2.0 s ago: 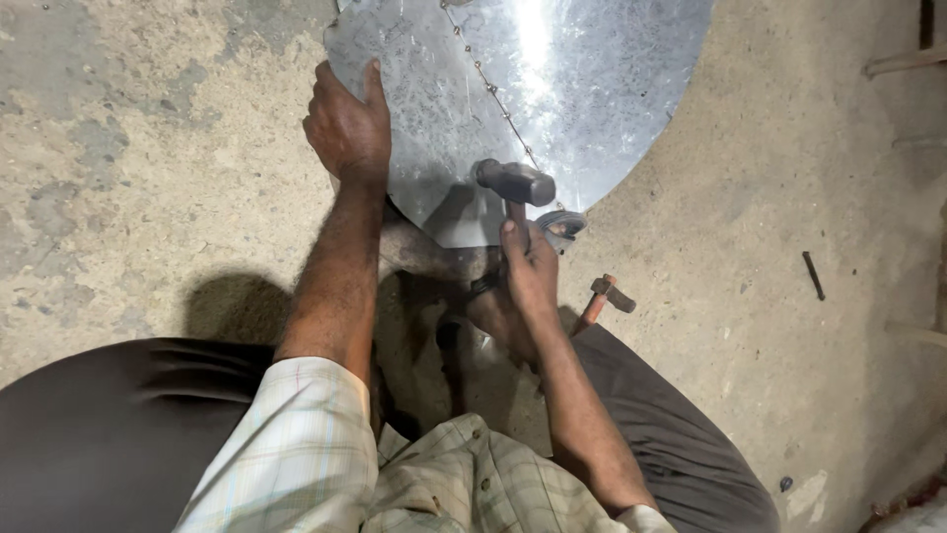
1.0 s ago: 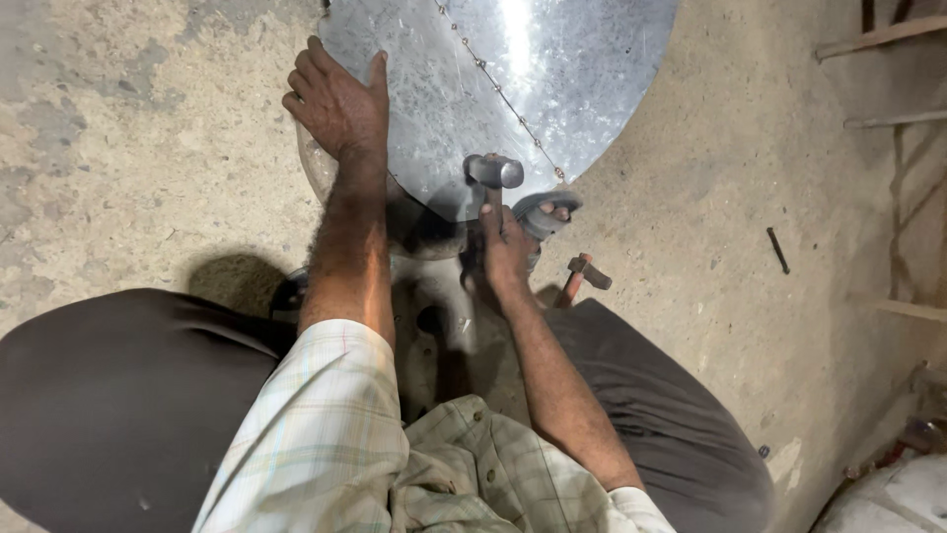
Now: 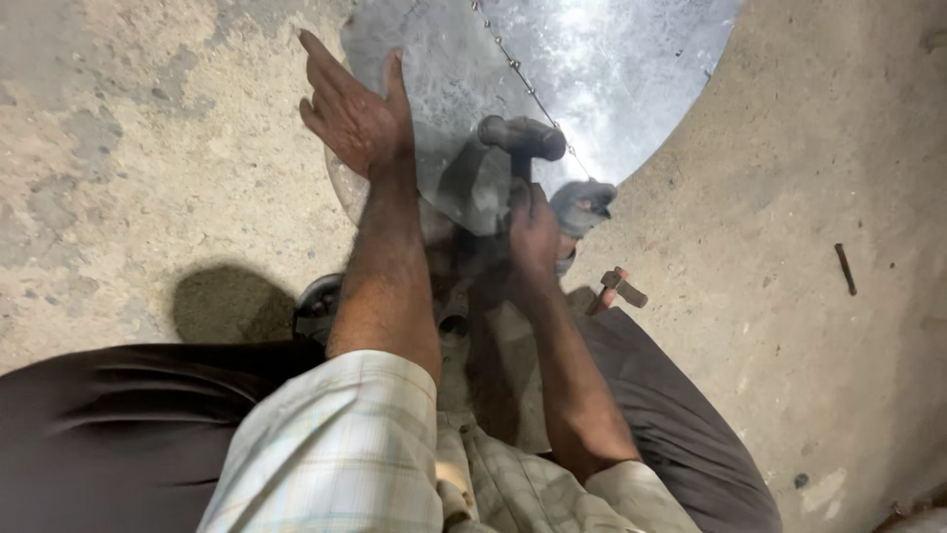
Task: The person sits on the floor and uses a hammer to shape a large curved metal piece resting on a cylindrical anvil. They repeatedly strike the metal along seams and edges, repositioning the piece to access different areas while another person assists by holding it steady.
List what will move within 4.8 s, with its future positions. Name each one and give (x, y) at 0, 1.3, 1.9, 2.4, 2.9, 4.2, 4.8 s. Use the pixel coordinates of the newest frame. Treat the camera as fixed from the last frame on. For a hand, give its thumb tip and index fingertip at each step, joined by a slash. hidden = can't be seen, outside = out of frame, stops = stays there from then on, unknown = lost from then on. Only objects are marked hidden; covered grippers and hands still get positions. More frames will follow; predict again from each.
large hammer with dark wooden handle: (521, 158) (786, 352) (845, 345) (491, 190) hidden (739, 262) (593, 206)
curved welded sheet-metal shell: (530, 74) (528, 94) (537, 96) (531, 67) (525, 79) (521, 87) (519, 88)
left hand: (396, 49)/(296, 33) (385, 45)/(293, 25) (384, 40)/(298, 28) (389, 35)/(295, 14) (390, 44)/(297, 20) (376, 37)/(282, 19) (369, 32)/(275, 14)
right hand: (528, 173)/(535, 162) (685, 269)/(660, 212) (852, 401)/(810, 293) (476, 227)/(478, 215) outside/(934, 301) (686, 246)/(652, 163) (558, 186)/(531, 153)

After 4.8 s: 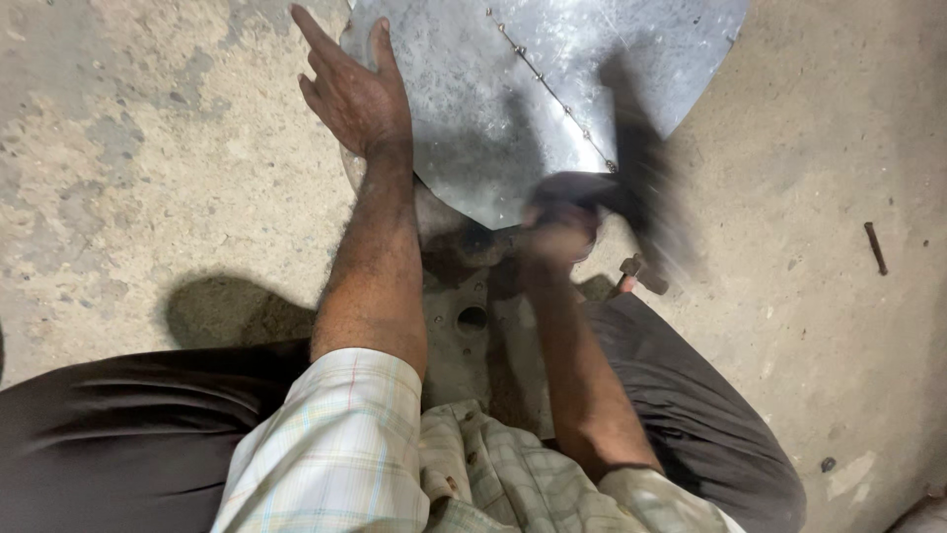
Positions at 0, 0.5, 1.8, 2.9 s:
large hammer with dark wooden handle: (621, 192) (493, 260) (621, 152) (725, 261)
curved welded sheet-metal shell: (536, 74) (527, 75) (502, 87) (524, 89)
left hand: (382, 23)/(288, 10) (394, 24)/(337, 30) (372, 54)/(316, 50) (370, 46)/(307, 48)
right hand: (586, 173)/(554, 141) (482, 302)/(497, 285) (613, 212)/(592, 232) (721, 276)/(669, 215)

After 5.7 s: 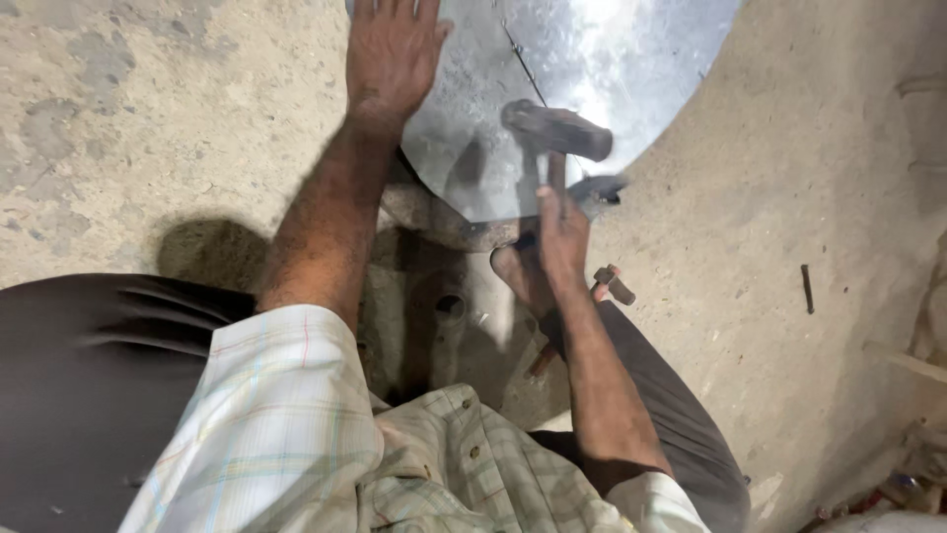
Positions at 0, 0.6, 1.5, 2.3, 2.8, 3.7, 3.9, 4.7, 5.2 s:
large hammer with dark wooden handle: (556, 154) (538, 141) (612, 278) (642, 305) stops
curved welded sheet-metal shell: (536, 71) (544, 73) (541, 54) (534, 47) (539, 40) (450, 144) (510, 258) (741, 123) (679, 75)
left hand: (448, 23)/outside (435, 21)/outside (433, 203)/(414, 159) (384, 161)/(391, 179) (389, 171)/(393, 197) (339, 302)/(314, 251) (279, 326)/(297, 258) (715, 363)/(718, 313) (356, 222)/(355, 197)
right hand: (553, 182)/(546, 201) (563, 186)/(555, 178) (573, 287)/(577, 302) (464, 219)/(461, 179) (458, 203)/(452, 160) (371, 360)/(369, 328) (423, 456)/(432, 415) unknown

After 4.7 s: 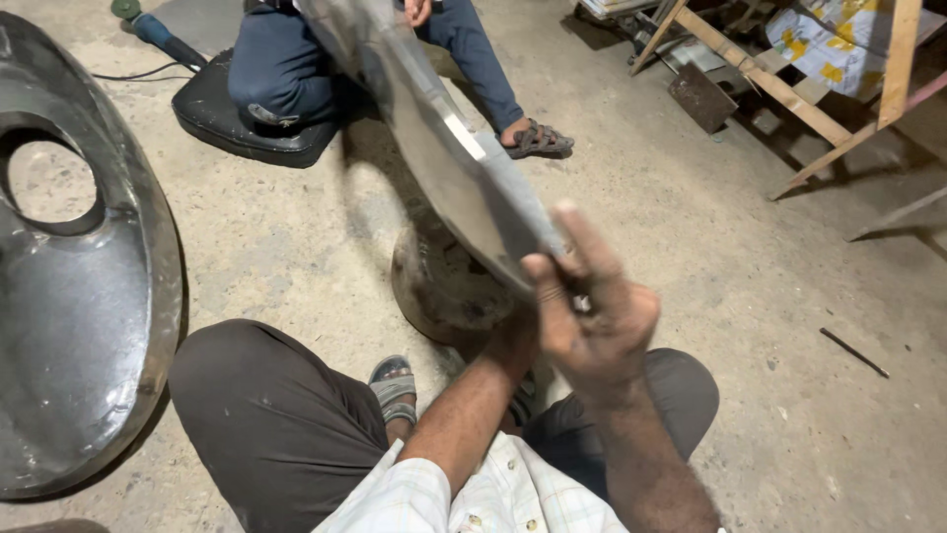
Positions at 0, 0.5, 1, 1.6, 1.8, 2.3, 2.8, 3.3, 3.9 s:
curved welded sheet-metal shell: (444, 133) (494, 173) (450, 205) (432, 250) (423, 254) (421, 276) (420, 285) (417, 273) (420, 273)
left hand: (566, 253)/(588, 259) (395, 280)/(397, 290) (312, 296)/(325, 298) (350, 332)/(361, 329) (350, 339)/(358, 340) (343, 352)/(345, 363) (342, 351)/(352, 357) (349, 335)/(351, 346) (345, 335)/(345, 345)
right hand: (534, 259)/(563, 209) (625, 278)/(619, 261) (571, 349)/(566, 337) (516, 368)/(510, 370) (503, 371)/(492, 378) (490, 395)/(498, 400) (490, 399)/(494, 387) (470, 386)/(467, 381) (468, 455)/(468, 440)

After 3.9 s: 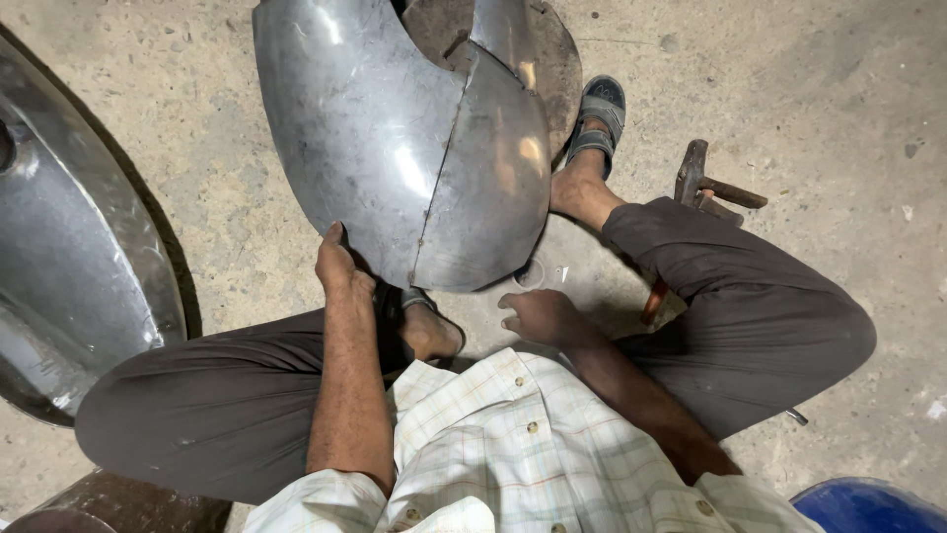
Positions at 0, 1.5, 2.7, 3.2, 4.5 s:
curved welded sheet-metal shell: (407, 118) (413, 102) (498, 66) (503, 59) (496, 48)
left hand: (338, 222)/(346, 226) (337, 213)/(344, 218) (466, 161)/(449, 177) (419, 180)/(422, 213) (440, 223)/(437, 239)
right hand: (506, 327)/(505, 308) (507, 252)/(498, 264) (608, 173)/(599, 182) (653, 147)/(629, 149) (602, 180)/(557, 187)

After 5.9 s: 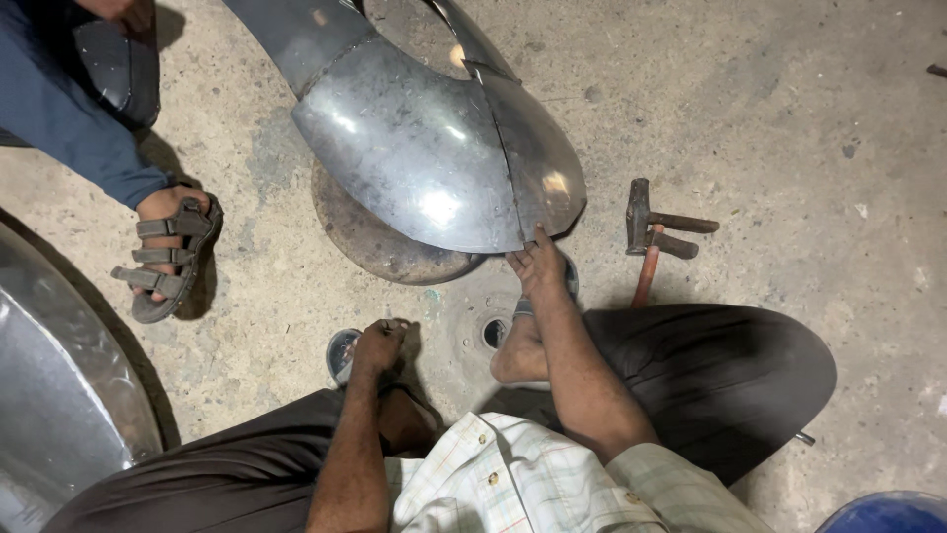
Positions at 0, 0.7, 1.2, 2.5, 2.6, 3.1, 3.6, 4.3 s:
curved welded sheet-metal shell: (429, 118) (434, 114) (419, 119) outside outside (391, 7) outside outside
round rusty anvil block: (392, 234) (392, 234) (392, 234) (392, 234) (392, 234) (431, 206) (440, 203) (421, 172)
left hand: (406, 323)/(402, 326) (413, 330)/(404, 330) (427, 273)/(434, 277) (334, 77)/(341, 115) (338, 67)/(358, 120) (347, 85)/(363, 119) (355, 65)/(374, 96) (353, 75)/(380, 81)
right hand: (538, 216)/(523, 220) (550, 219)/(528, 223) (537, 223)/(515, 227) (515, 222)/(506, 234) (507, 238)/(491, 248) (496, 248)/(473, 241) (515, 233)/(489, 244) (434, 143)/(470, 108)

